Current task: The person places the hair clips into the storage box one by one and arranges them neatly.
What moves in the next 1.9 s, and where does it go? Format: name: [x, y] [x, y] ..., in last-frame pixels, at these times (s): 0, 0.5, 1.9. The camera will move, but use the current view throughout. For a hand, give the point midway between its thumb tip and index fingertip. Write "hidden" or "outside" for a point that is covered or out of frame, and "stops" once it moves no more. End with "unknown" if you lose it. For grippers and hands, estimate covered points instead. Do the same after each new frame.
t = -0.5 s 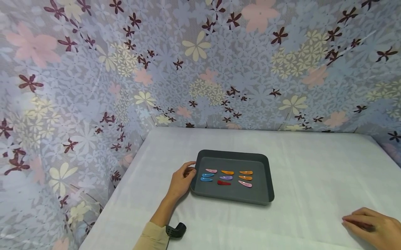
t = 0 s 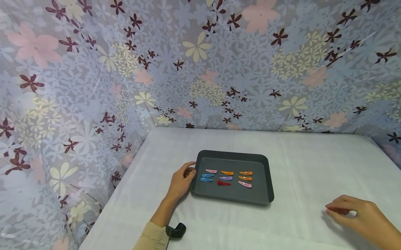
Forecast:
red hair clip: [338, 210] [305, 190] [241, 186]
right hand: [328, 210] [301, 192] [241, 191]

